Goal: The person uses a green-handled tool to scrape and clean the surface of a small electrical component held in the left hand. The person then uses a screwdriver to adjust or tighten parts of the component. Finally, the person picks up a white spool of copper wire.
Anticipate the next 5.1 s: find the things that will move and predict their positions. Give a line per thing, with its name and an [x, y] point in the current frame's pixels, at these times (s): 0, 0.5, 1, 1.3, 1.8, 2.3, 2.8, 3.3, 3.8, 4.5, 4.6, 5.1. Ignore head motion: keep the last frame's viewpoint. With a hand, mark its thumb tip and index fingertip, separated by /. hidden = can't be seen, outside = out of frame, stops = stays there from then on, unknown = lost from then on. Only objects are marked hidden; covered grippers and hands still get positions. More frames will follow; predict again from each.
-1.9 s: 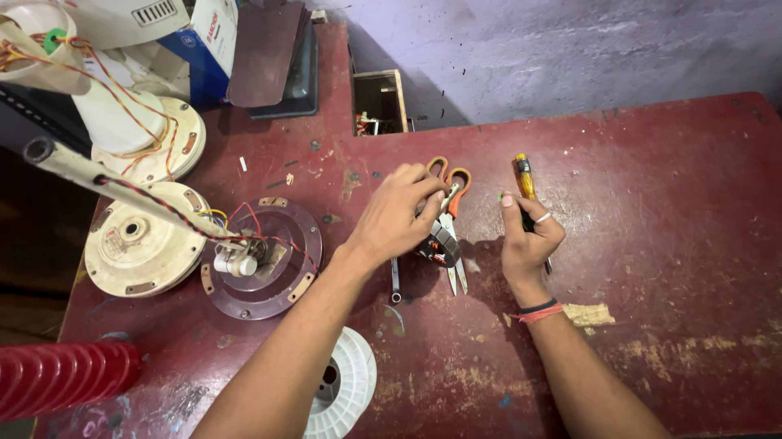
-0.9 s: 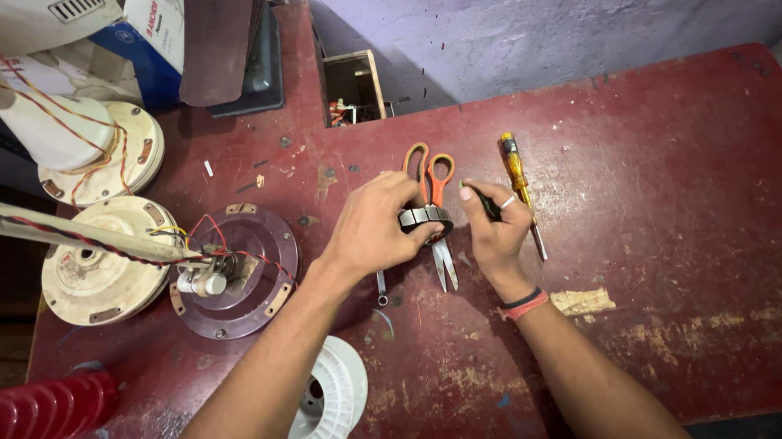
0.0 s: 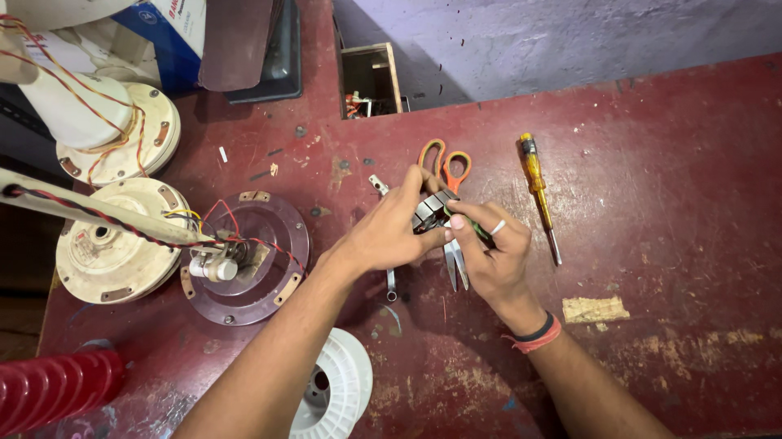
round metal motor stator with shaft: [431, 212] [436, 218] [431, 220] [434, 221] [433, 227] [442, 221] [444, 220] [443, 218] [443, 224] [449, 221] stops
green-handled scraping tool: [477, 228] [488, 227] [487, 227] [489, 228] [481, 238] [495, 219] [497, 219] [494, 231] [488, 233] [500, 216] [483, 243] [500, 221]
left hand: [450, 235]/[432, 190] [431, 246]/[456, 196] [432, 182]/[452, 170] [425, 184]/[448, 169] [427, 190]/[448, 158] [433, 193]/[446, 157] [433, 192]/[450, 156] [438, 192]/[452, 160] [450, 194]/[456, 157] [445, 246]/[454, 160] stops
right hand: [455, 219]/[453, 203] [468, 211]/[469, 207] [463, 210]/[463, 205] [463, 205]/[468, 220] [462, 211]/[466, 219] [470, 200]/[469, 220] [471, 200]/[474, 221] [468, 207]/[477, 230] [467, 207]/[469, 213] [475, 201]/[479, 219] [462, 211]/[469, 219] [477, 202]/[477, 209]

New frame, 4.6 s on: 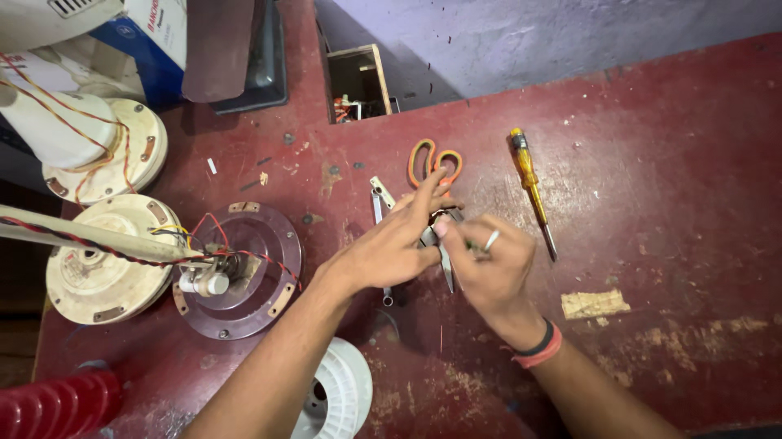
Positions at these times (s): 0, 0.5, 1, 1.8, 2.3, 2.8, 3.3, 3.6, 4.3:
green-handled scraping tool: [472, 245] [488, 221] [491, 217] [489, 213] [480, 231] [486, 216] [486, 217] [486, 218] [493, 212]
left hand: [432, 252]/[442, 165] [432, 249]/[439, 164] [426, 251]/[436, 166] [429, 247]/[439, 169] [433, 251]/[445, 181] [442, 233]/[440, 201] [436, 228]/[439, 201] [433, 230]/[440, 201] [419, 243]/[432, 213]
right hand: [448, 214]/[456, 221] [463, 203]/[464, 211] [462, 208]/[460, 227] [464, 202]/[461, 226] [455, 203]/[468, 230] [462, 199]/[469, 231] [461, 199]/[465, 228] [461, 201]/[464, 225] [471, 194]/[472, 218]

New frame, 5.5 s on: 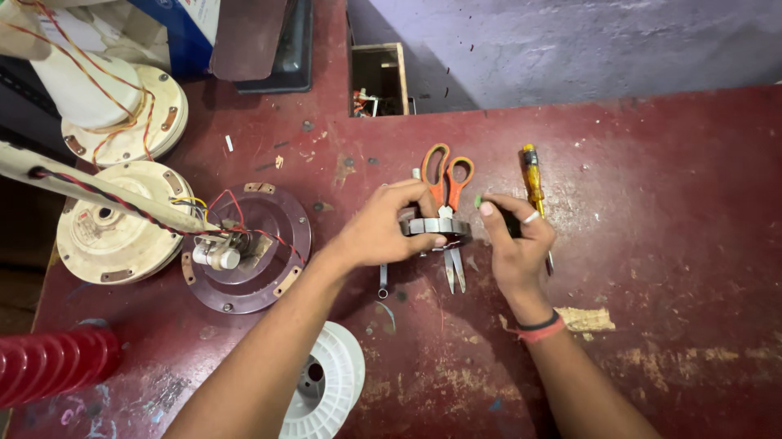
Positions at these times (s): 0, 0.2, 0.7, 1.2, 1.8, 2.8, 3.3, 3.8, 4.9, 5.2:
round metal motor stator with shaft: [435, 230] [442, 223] [435, 221] [434, 224] [446, 220] [447, 220] [440, 230] [442, 226] stops
green-handled scraping tool: [503, 216] [501, 226] [483, 230] [486, 234] [456, 253] [468, 238] [481, 239] [495, 223] [496, 225] [492, 219]
left hand: [440, 241]/[422, 222] [447, 249]/[440, 208] [444, 261]/[453, 196] [445, 257]/[449, 173] [430, 251]/[461, 176] [437, 260]/[461, 178] [438, 263]/[463, 183] [445, 260]/[458, 177] [442, 259]/[455, 179] [438, 254]/[454, 178]
right hand: [486, 206]/[488, 197] [482, 213]/[485, 202] [459, 217]/[462, 202] [460, 226]/[457, 205] [445, 238]/[443, 221] [450, 222]/[460, 228] [463, 212]/[467, 219] [467, 210]/[467, 226] [467, 212]/[471, 215] [468, 211]/[461, 202]

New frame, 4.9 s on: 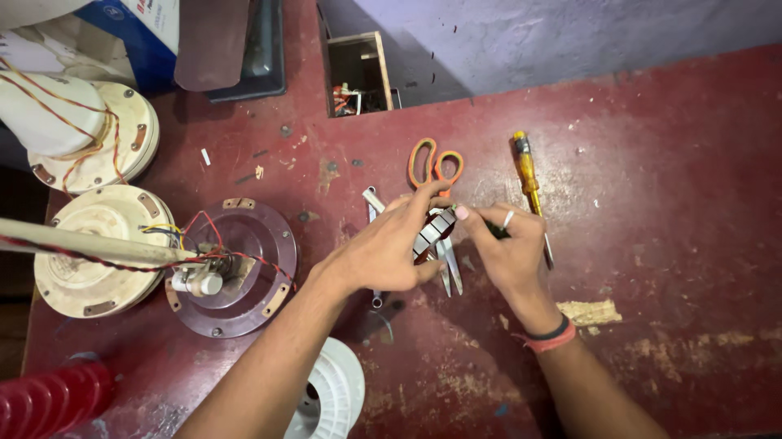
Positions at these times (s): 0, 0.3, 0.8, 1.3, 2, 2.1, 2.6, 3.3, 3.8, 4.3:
green-handled scraping tool: [491, 227] [487, 219] [470, 252] [464, 263] [469, 274] [476, 263] [458, 270] [464, 277] [481, 253] [474, 259]
left hand: [437, 267]/[445, 182] [431, 262]/[443, 181] [436, 261]/[439, 188] [437, 272]/[445, 200] [440, 266]/[457, 202] [441, 264]/[452, 200] [434, 263]/[450, 199] [433, 265]/[456, 195] [445, 263]/[450, 201] [443, 253]/[455, 193]
right hand: [460, 216]/[464, 217] [460, 213]/[452, 204] [444, 245]/[437, 223] [442, 252]/[433, 234] [440, 259]/[436, 241] [445, 254]/[443, 235] [433, 254]/[432, 232] [439, 260]/[443, 237] [452, 245]/[450, 225] [445, 236]/[445, 219]

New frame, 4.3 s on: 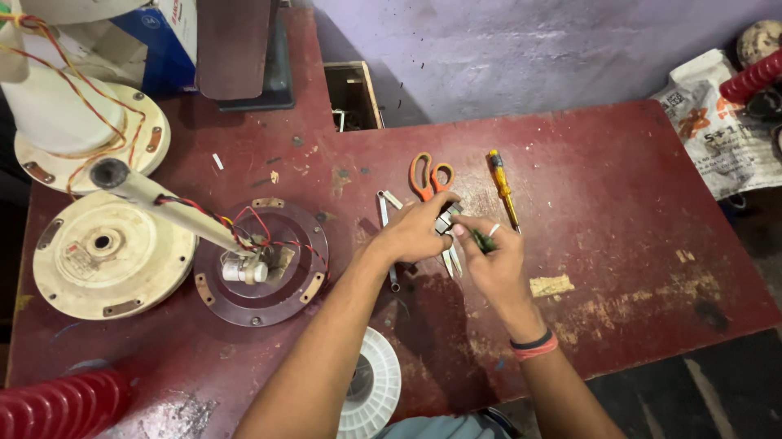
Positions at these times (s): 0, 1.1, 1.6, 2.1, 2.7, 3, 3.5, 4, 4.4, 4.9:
round metal motor stator with shaft: [447, 219] [446, 222] [447, 222] [445, 225] stops
green-handled scraping tool: [481, 240] [480, 232] [480, 234] [483, 234] [458, 237] [462, 258] [474, 249] [483, 240] [465, 266] [482, 249]
left hand: [451, 242]/[456, 196] [448, 243]/[456, 202] [450, 244]/[456, 201] [439, 250]/[458, 211] [436, 250]/[458, 209] [441, 252]/[462, 209] [439, 253]/[461, 210] [440, 248]/[460, 208] stops
right hand: [459, 225]/[457, 213] [461, 221]/[459, 211] [459, 219]/[458, 210] [461, 228]/[457, 219] [460, 236]/[452, 218] [450, 240]/[448, 225] [457, 233]/[454, 220] [461, 232]/[459, 219] [452, 246]/[448, 228] [460, 235]/[457, 218]

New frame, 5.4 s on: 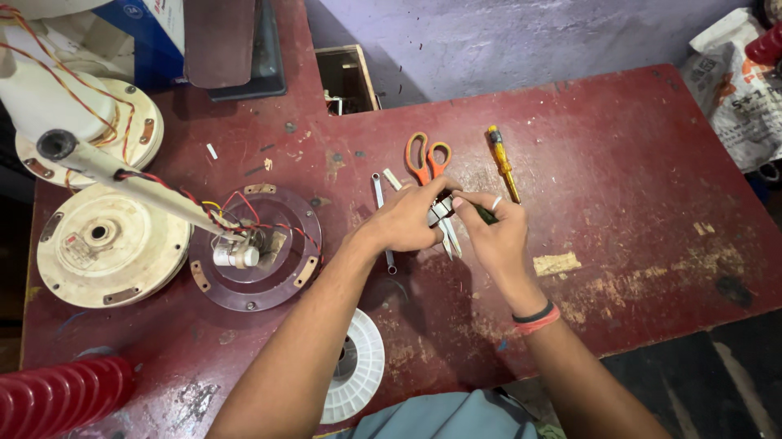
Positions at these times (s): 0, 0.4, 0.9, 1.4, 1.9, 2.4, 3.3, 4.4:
green-handled scraping tool: [484, 213] [462, 239] [480, 220] [477, 222] [470, 229] [476, 226] [466, 238] [475, 223]
right hand: [457, 203]/[454, 193] [442, 224]/[437, 207] [459, 213]/[458, 197] [461, 213]/[457, 197] [454, 217]/[450, 203] [459, 213]/[450, 202] [450, 223]/[444, 211] [453, 206]/[452, 197]

